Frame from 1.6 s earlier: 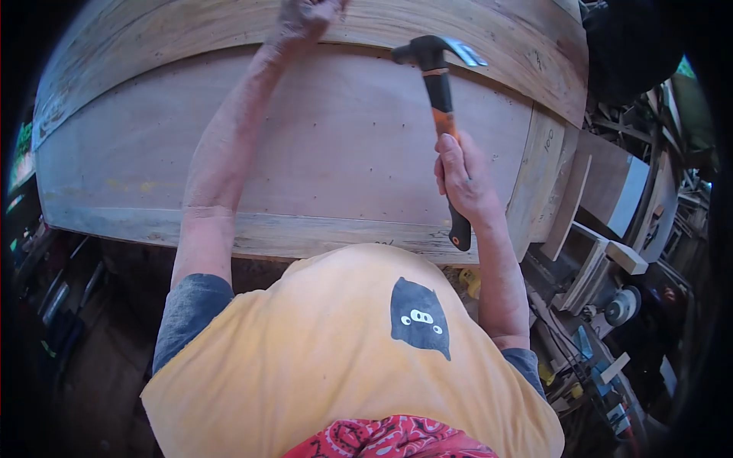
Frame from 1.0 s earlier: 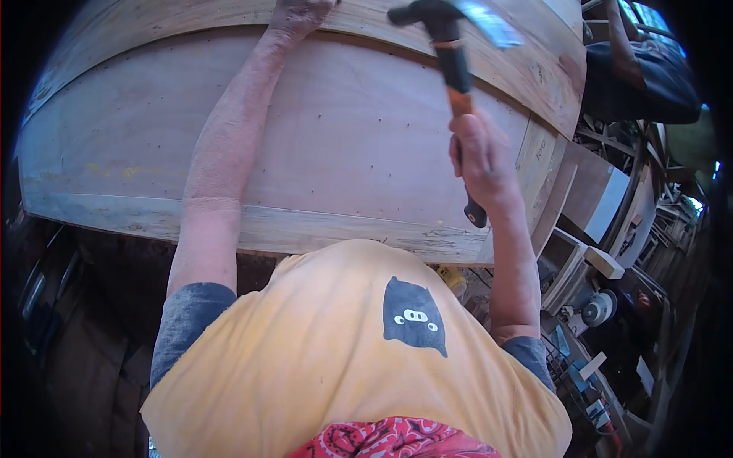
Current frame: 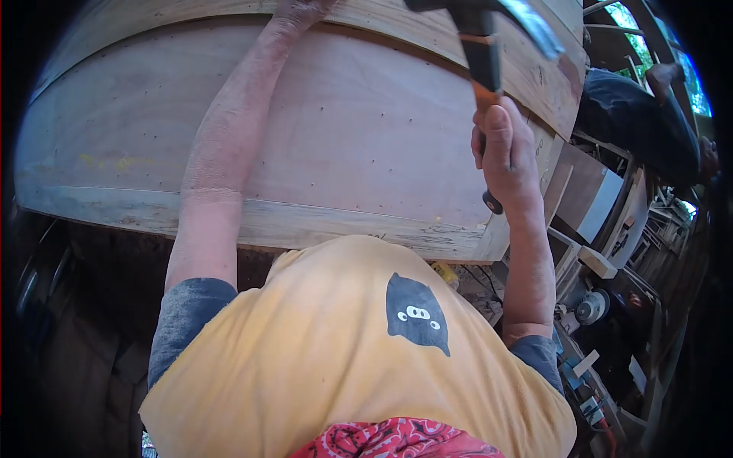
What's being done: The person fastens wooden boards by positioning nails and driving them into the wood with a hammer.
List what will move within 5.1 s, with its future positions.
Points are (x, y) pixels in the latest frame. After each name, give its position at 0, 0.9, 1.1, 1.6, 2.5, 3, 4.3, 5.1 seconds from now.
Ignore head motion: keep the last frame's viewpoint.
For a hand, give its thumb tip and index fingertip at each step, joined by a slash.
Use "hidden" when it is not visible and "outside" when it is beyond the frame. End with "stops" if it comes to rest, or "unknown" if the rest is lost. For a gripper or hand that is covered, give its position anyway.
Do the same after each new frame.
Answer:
black and orange claw hammer: (487, 95) (500, 117) (465, 124) (527, 158) (497, 148) (493, 149) (498, 178) (488, 144)
long dark metal nail: hidden hidden outside outside outside hidden hidden (422, 93)
left hand: outside outside outside outside outside (443, 74)/(463, 63) (455, 97)/(479, 81) (407, 103)/(436, 76)
right hand: (488, 107)/(477, 128) (497, 130)/(488, 146) (466, 130)/(471, 141) (523, 161)/(518, 175) (504, 151)/(479, 168) (500, 154)/(476, 169) (502, 184)/(479, 192) (499, 146)/(472, 158)

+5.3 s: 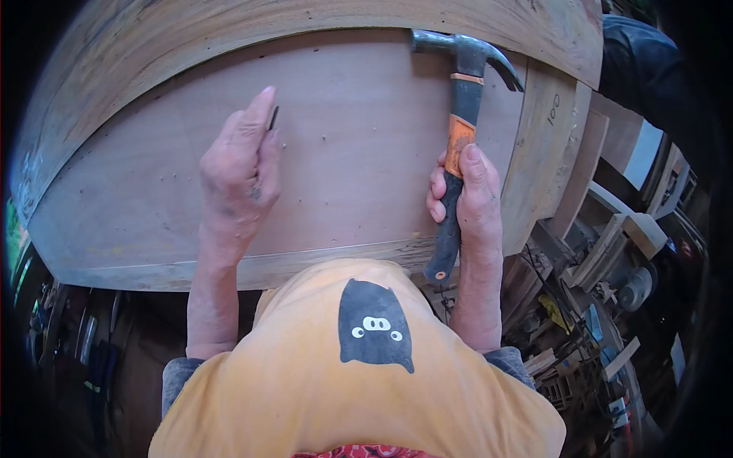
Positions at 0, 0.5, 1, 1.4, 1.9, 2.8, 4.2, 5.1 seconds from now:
black and orange claw hammer: (460, 135) (464, 152) (499, 172) (504, 169) (463, 147) (500, 131) (522, 152) (475, 186)
long dark metal nail: (273, 119) (328, 106) hidden hidden hidden (320, 88) (312, 87) (494, 77)
left hand: (268, 135)/(276, 88) (315, 121)/(333, 90) (361, 72)/(416, 36) (358, 81)/(395, 44) (335, 113)/(372, 71) (312, 96)/(313, 92) (304, 93)/(304, 93) (496, 68)/(485, 61)
right hand: (480, 140)/(446, 162) (475, 158)/(446, 180) (489, 187)/(486, 194) (498, 182)/(484, 190) (445, 167)/(451, 174) (500, 150)/(481, 145) (533, 166)/(493, 169) (460, 192)/(450, 200)

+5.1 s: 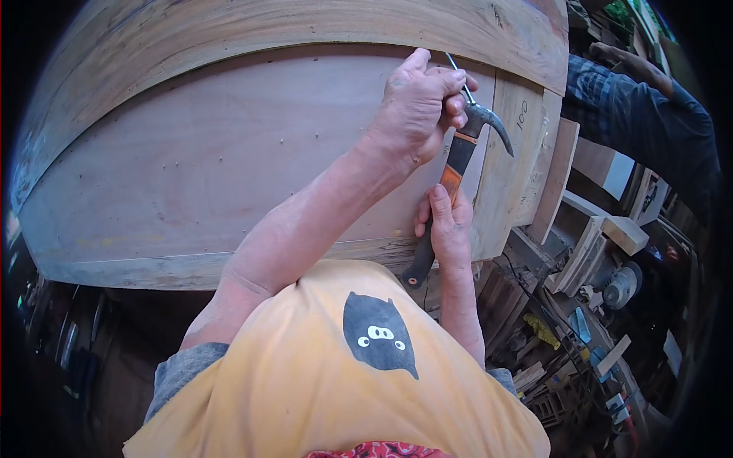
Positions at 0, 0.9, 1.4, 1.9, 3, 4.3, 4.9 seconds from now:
black and orange claw hammer: (450, 180) (452, 177) (462, 173) (543, 175) (472, 150) (463, 157) (466, 157)
long dark metal nail: (460, 79) (390, 94) hidden hidden (329, 133) (408, 34) (418, 50)
left hand: (461, 71)/(453, 67) (384, 101)/(387, 54) (389, 99)/(423, 64) (401, 97)/(433, 70) (318, 146)/(339, 112) (393, 48)/(390, 46) (396, 48)/(400, 47)
right hand: (437, 185)/(428, 195) (443, 181)/(432, 193) (459, 179)/(440, 187) (529, 178)/(518, 173) (462, 161)/(472, 158) (451, 163)/(441, 174) (461, 164)/(446, 175)

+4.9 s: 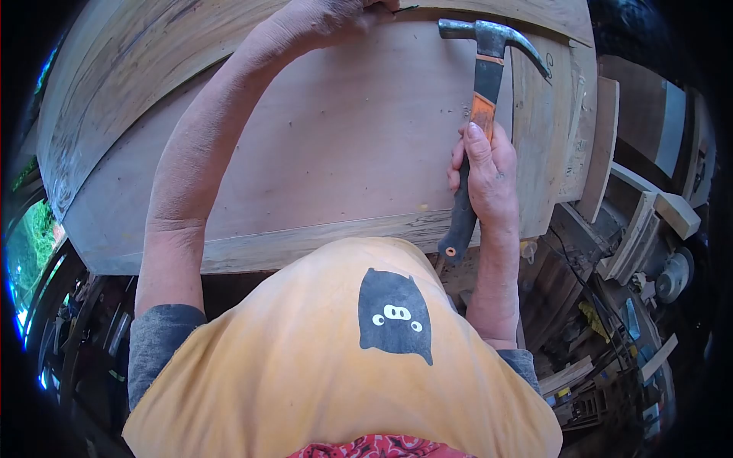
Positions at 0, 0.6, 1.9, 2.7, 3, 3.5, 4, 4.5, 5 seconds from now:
black and orange claw hammer: (481, 116) (538, 91) (514, 111) (490, 97) (490, 89) (539, 84) (445, 119) (407, 89) (412, 81)
long dark metal nail: (403, 9) hidden hidden hidden hidden hidden (239, 39) (198, 110) (202, 106)
left hand: (380, 11)/(383, 10) (382, 13)/(383, 10) outside (380, 11)/(379, 11) (381, 12)/(381, 8) (382, 9)/(378, 9) (240, 42)/(243, 41) (195, 107)/(198, 106) (197, 100)/(202, 99)
right hand: (474, 122)/(463, 138) (527, 101)/(504, 111) (496, 127)/(490, 131) (469, 116)/(470, 124) (478, 111)/(475, 107) (501, 100)/(494, 102) (439, 134)/(438, 134) (401, 99)/(418, 118) (411, 84)/(423, 117)

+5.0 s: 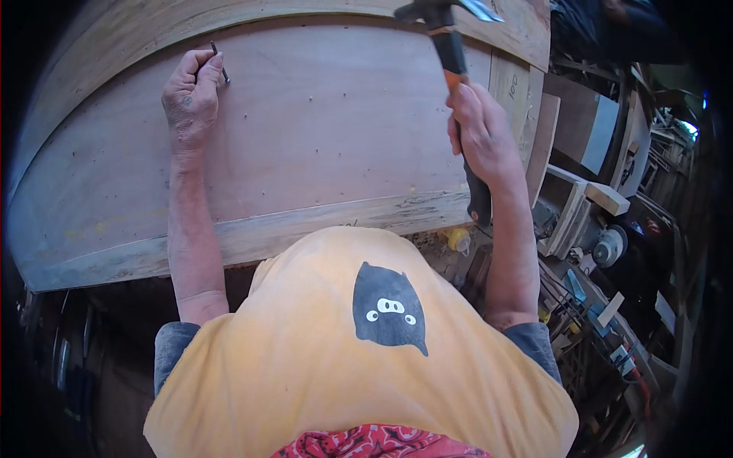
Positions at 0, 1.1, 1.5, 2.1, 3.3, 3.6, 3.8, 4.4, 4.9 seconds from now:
black and orange claw hammer: (457, 84) (412, 103) (347, 88) (406, 85) (352, 93) (339, 132) (332, 124) (272, 104) (321, 114)
long dark metal nail: (220, 63) (131, 82) (131, 80) (135, 83) (133, 85) (130, 87) (134, 87) (147, 89) (181, 72)
left hand: (218, 55)/(222, 56) (133, 86)/(132, 85) (132, 84)/(131, 83) (137, 84)/(136, 83) (132, 89)/(130, 87) (134, 91)/(135, 90) (168, 72)/(168, 68) (138, 76)/(141, 73) (215, 72)/(240, 32)
right hand: (462, 85)/(453, 110) (399, 109)/(405, 127) (335, 95)/(353, 104) (403, 82)/(415, 102) (342, 99)/(357, 123) (324, 159)/(333, 169) (317, 154)/(332, 162) (262, 137)/(283, 132) (304, 154)/(311, 157)

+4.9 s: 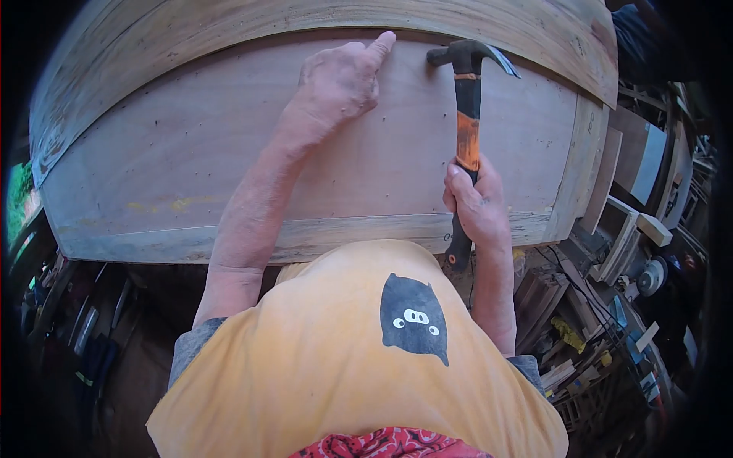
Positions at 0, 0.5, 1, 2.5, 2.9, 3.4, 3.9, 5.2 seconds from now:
black and orange claw hammer: (467, 133) (479, 156) (494, 165) (487, 124) (493, 122) (514, 127) (487, 120) (492, 163)
long dark metal nail: (324, 60) (375, 57) hidden hidden hidden hidden hidden hidden
left hand: (358, 69)/(386, 36) (369, 53)/(393, 12) (434, 30)/(430, 28) (422, 40)/(414, 31) (424, 37)/(411, 29) (425, 39)/(413, 30) (425, 39)/(412, 30) (349, 65)/(371, 33)
right hand: (450, 166)/(453, 169) (462, 188)/(459, 186) (475, 192)/(470, 185) (478, 146)/(468, 157) (486, 143)/(474, 156) (506, 146)/(484, 154) (491, 137)/(479, 149) (485, 184)/(470, 187)

